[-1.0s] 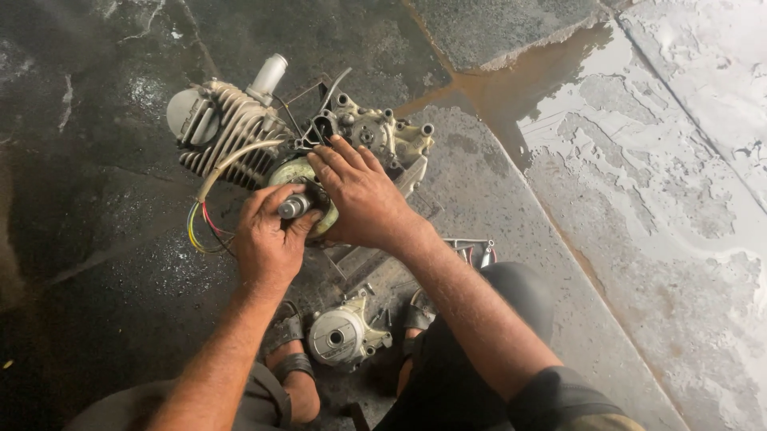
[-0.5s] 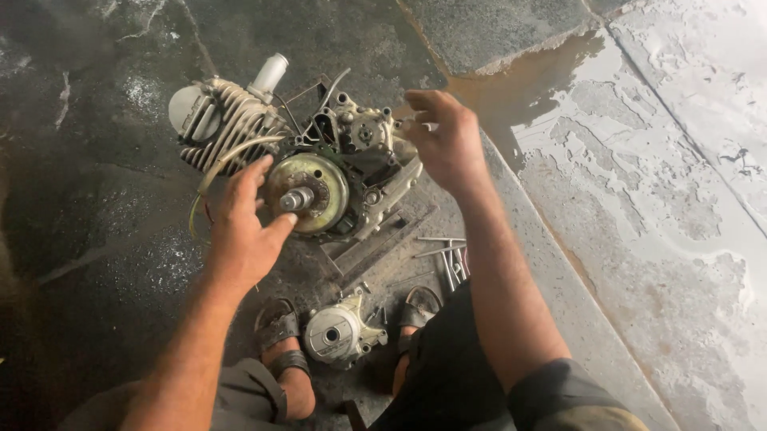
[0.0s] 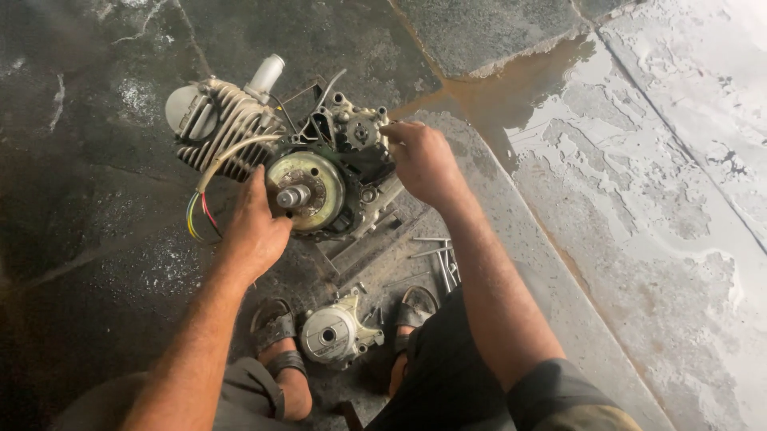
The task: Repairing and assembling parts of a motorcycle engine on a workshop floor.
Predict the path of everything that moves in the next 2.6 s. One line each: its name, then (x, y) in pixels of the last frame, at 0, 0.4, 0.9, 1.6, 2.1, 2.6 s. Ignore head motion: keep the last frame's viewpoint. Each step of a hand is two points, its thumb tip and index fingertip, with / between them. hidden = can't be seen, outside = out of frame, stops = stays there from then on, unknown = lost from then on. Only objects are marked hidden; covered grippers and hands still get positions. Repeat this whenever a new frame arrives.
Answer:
right hand: (397, 145)/(385, 129) (395, 152)/(381, 137) (394, 161)/(383, 146) (393, 157)/(385, 150) (326, 132)/(325, 108) (324, 127)/(318, 112)

